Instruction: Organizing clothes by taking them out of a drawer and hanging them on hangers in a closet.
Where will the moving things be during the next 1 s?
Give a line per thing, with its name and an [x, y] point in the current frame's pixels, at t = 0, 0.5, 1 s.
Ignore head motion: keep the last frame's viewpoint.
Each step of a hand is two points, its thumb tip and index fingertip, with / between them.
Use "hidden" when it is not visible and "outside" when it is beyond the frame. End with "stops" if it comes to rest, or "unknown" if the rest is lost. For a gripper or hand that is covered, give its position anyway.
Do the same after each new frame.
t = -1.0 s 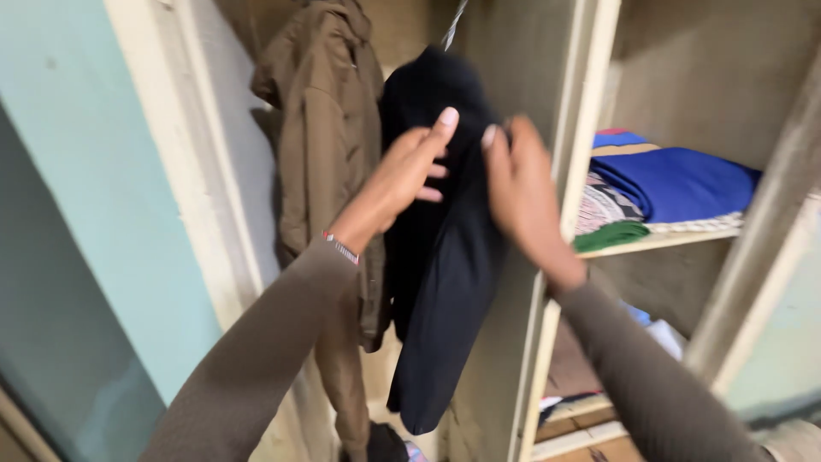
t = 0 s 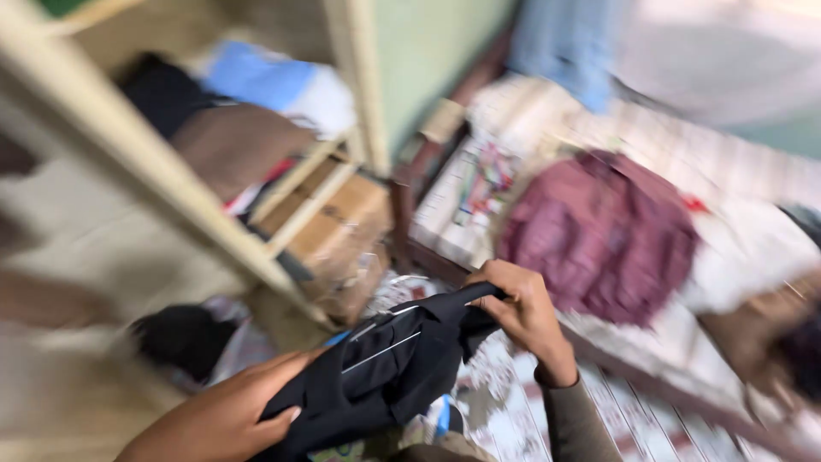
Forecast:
black blazer on a hanger: [382, 366] [547, 358] [647, 259]
left hand: [292, 415]/[329, 358] [468, 338]/[478, 326] [633, 155]/[636, 126]
right hand: [470, 303]/[471, 286] [634, 402]/[638, 392] [789, 177]/outside

